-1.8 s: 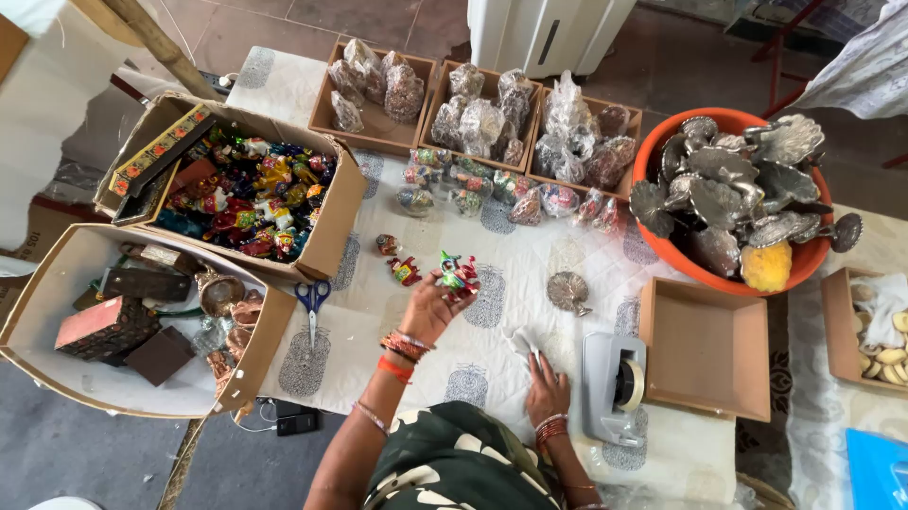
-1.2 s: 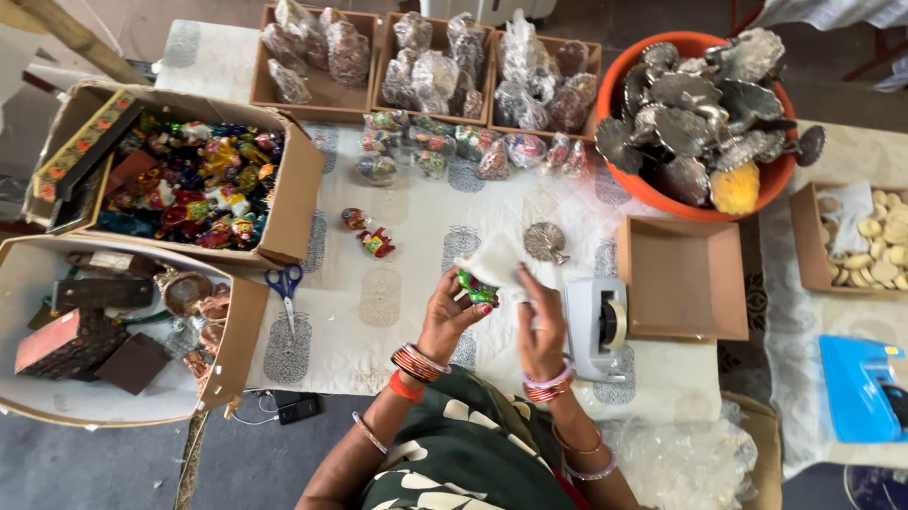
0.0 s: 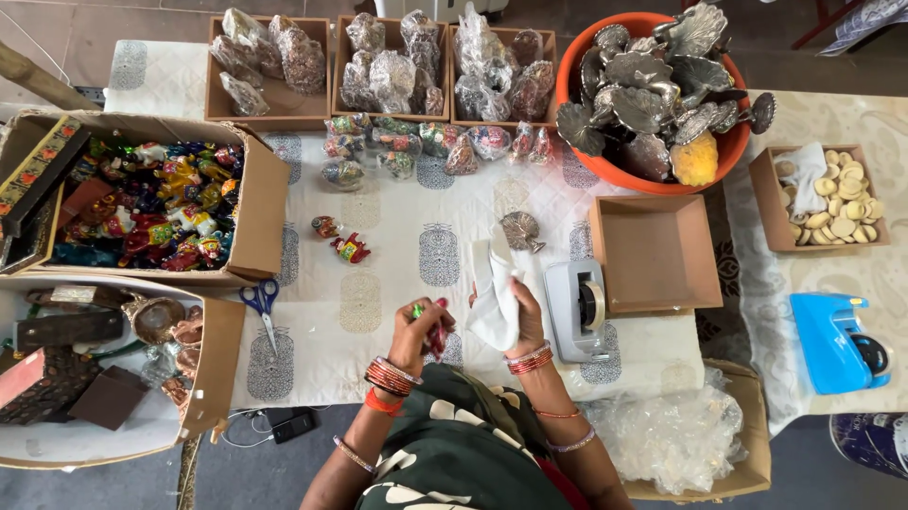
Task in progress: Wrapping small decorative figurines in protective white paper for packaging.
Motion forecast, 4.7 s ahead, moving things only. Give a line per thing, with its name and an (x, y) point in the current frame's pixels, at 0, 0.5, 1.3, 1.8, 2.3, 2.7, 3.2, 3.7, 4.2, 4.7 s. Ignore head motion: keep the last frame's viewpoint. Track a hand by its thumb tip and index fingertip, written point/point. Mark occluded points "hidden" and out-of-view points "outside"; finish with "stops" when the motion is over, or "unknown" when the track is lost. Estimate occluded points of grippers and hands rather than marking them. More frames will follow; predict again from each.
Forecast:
green and red painted figurine: (430, 323) (445, 319) (412, 315) (401, 333) (406, 307) (447, 320) (443, 330) (433, 331) (437, 322) (435, 319)
white wrapping sheet: (492, 290) (477, 297) (446, 293) (440, 310) (438, 312) (469, 327) (470, 324) (480, 325) (472, 322) (459, 331)
left hand: (437, 303)/(437, 313) (459, 298)/(459, 312) (408, 285)/(400, 303) (404, 310)/(403, 322) (417, 291)/(409, 293) (461, 323)/(456, 316) (468, 333)/(466, 301) (458, 341)/(450, 308) (459, 315)/(448, 316) (460, 313)/(452, 318)
right hand: (516, 282)/(499, 272) (505, 292)/(484, 284) (479, 309)/(490, 283) (476, 340)/(463, 328) (477, 331)/(472, 322) (474, 317)/(471, 298) (480, 320)/(489, 309) (499, 310)/(505, 307) (503, 313)/(503, 284) (481, 328)/(481, 324)

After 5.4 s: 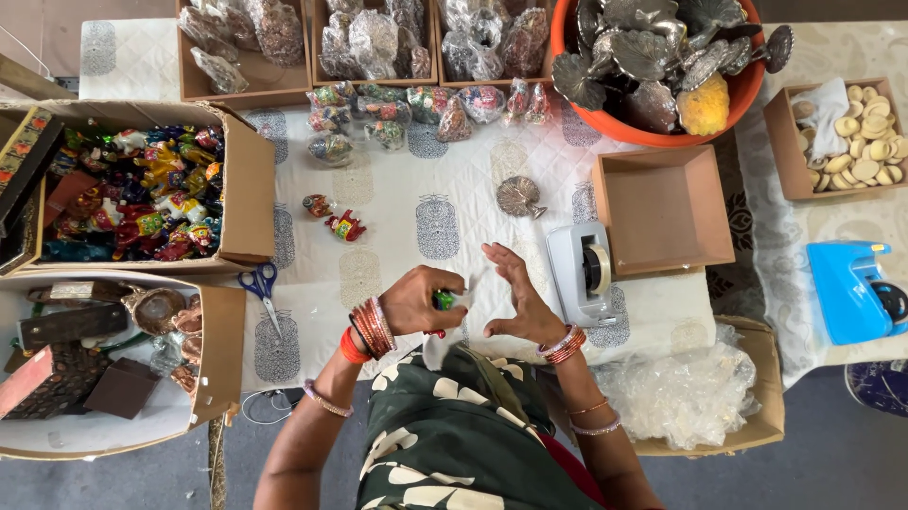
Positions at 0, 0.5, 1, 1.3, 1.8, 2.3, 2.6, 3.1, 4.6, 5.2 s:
green and red painted figurine: (443, 303) (452, 303) (422, 289) (441, 283) (456, 277) (464, 272) (469, 269) (469, 261) (461, 274) (445, 266)
white wrapping sheet: (451, 315) (489, 299) (491, 281) (504, 261) (476, 278) (453, 274) (478, 236) (483, 233) (474, 249) (475, 270)
left hand: (462, 310)/(453, 305) (459, 308)/(458, 302) (428, 260)/(426, 246) (426, 278)/(437, 256) (466, 292)/(458, 260) (451, 274)/(451, 251) (463, 277)/(463, 252) (468, 273)/(467, 248) (433, 262)/(456, 258) (437, 261)/(429, 251)
right hand: (484, 338)/(496, 246) (486, 310)/(496, 295) (509, 275)/(498, 270) (510, 270)/(510, 251) (465, 287)/(471, 247) (448, 295)/(445, 256) (480, 258)/(474, 270) (477, 258)/(474, 275) (489, 255)/(483, 283) (490, 280)/(483, 304)

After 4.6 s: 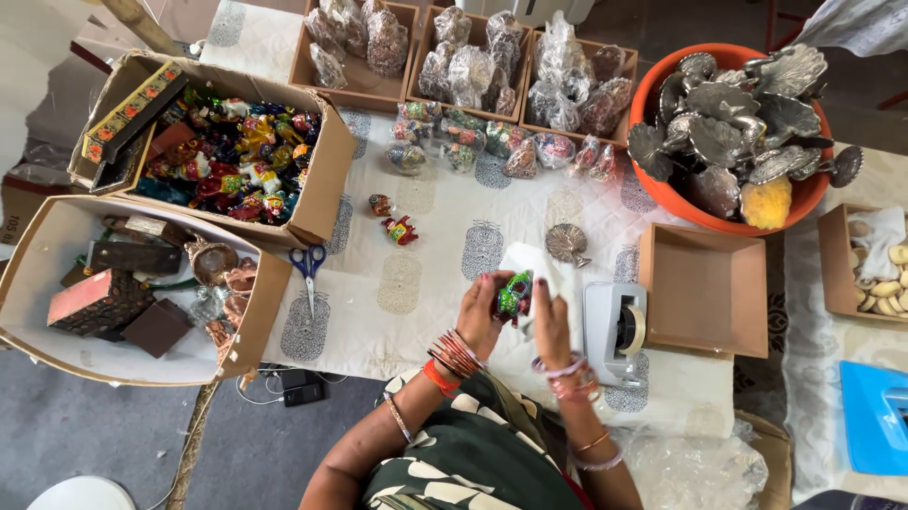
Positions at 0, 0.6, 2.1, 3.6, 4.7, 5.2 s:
green and red painted figurine: (515, 295) (500, 284) (499, 277) (501, 279) (500, 288) (505, 293)
white wrapping sheet: (528, 276) (522, 296) (519, 280) (512, 260) (548, 266) (517, 260)
left hand: (492, 277)/(513, 279) (494, 278)/(488, 267) (496, 277)/(504, 273) (492, 282)/(516, 281) (484, 278)/(507, 269) (500, 300)/(505, 279)
right hand: (542, 285)/(527, 311) (535, 309)/(520, 332) (511, 304)/(503, 292) (515, 275)/(520, 250) (548, 280)/(550, 273) (517, 284)/(506, 290)

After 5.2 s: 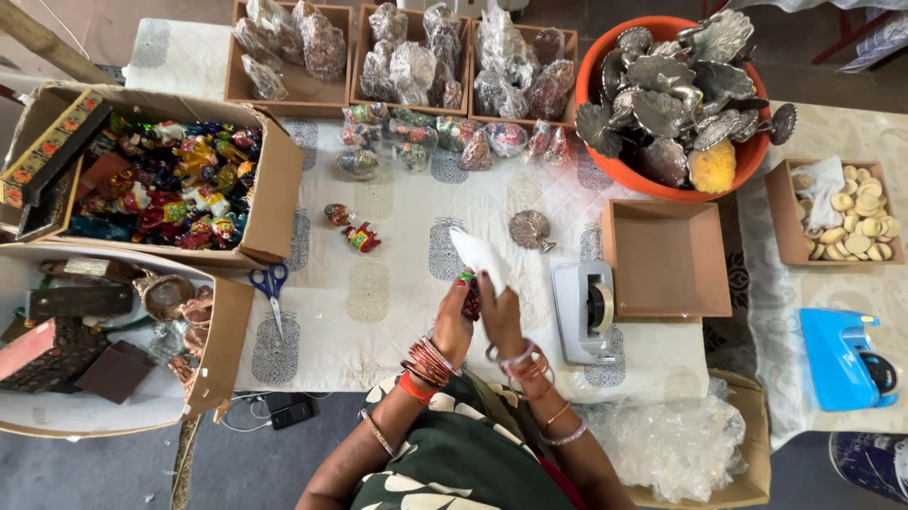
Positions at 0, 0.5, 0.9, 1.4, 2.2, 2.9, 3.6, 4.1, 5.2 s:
green and red painted figurine: (470, 293) (463, 287) (456, 292) (448, 299) (412, 301) (368, 285) (428, 271) (422, 257) hidden
white wrapping sheet: (478, 258) (468, 269) (444, 270) (447, 262) (467, 270) (379, 318) (452, 273) (455, 262) (427, 266)
left hand: (466, 301)/(468, 279) (464, 293)/(479, 299) (438, 289)/(460, 291) (444, 306)/(448, 294) (391, 290)/(413, 280) (384, 291)/(386, 284) (418, 274)/(425, 253) (409, 258)/(423, 248) (402, 262)/(426, 247)
right hand: (481, 283)/(472, 289) (471, 286)/(464, 305) (449, 285)/(449, 260) (452, 282)/(448, 290) (459, 299)/(455, 312) (371, 328)/(381, 295) (471, 274)/(446, 263) (474, 279)/(447, 271) (424, 287)/(426, 262)

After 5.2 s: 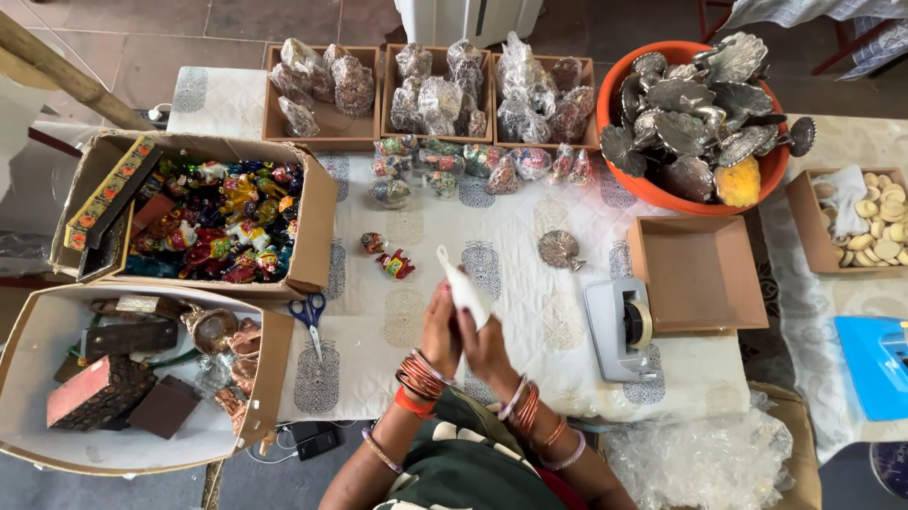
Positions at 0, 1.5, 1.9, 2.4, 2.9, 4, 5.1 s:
green and red painted figurine: hidden (469, 303) hidden hidden hidden (429, 279) (435, 290)
white wrapping sheet: (464, 289) (475, 279) (463, 295) (444, 305) (454, 297) (459, 306) (455, 325)
left hand: (439, 286)/(460, 271) (448, 294)/(465, 274) (425, 285)/(465, 278) (448, 286)/(464, 286) (439, 288)/(437, 278) (437, 282)/(437, 278) (419, 274)/(427, 264)
right hand: (463, 310)/(461, 285) (480, 301)/(488, 262) (468, 316)/(468, 280) (454, 328)/(446, 295) (459, 317)/(459, 283) (461, 319)/(459, 286) (460, 346)/(469, 306)

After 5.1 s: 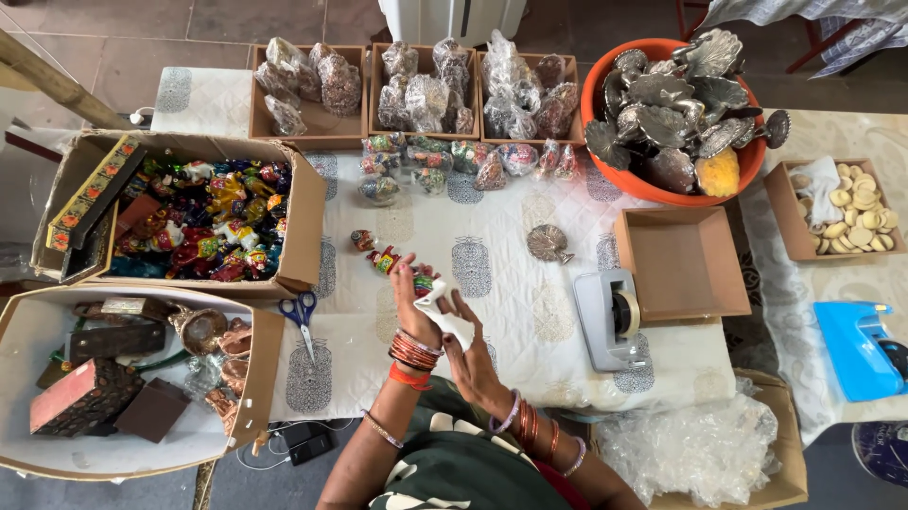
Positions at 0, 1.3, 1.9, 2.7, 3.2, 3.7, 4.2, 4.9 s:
green and red painted figurine: (423, 282) (439, 285) (426, 285) (431, 288) (419, 287) (449, 296) hidden hidden
white wrapping sheet: (443, 315) (494, 283) (456, 303) (462, 297) (448, 304) (481, 283) (431, 305) (443, 284)
left hand: (406, 267)/(414, 256) (419, 273)/(432, 258) (410, 276)/(415, 260) (419, 273)/(423, 257) (411, 279)/(410, 271) (423, 281)/(437, 277) (451, 307)/(439, 279) (440, 289)/(453, 282)
right hand: (449, 334)/(457, 295) (502, 305)/(483, 330) (454, 325)/(448, 300) (463, 321)/(454, 308) (446, 327)/(444, 296) (484, 308)/(471, 318) (440, 333)/(429, 301) (448, 313)/(437, 282)

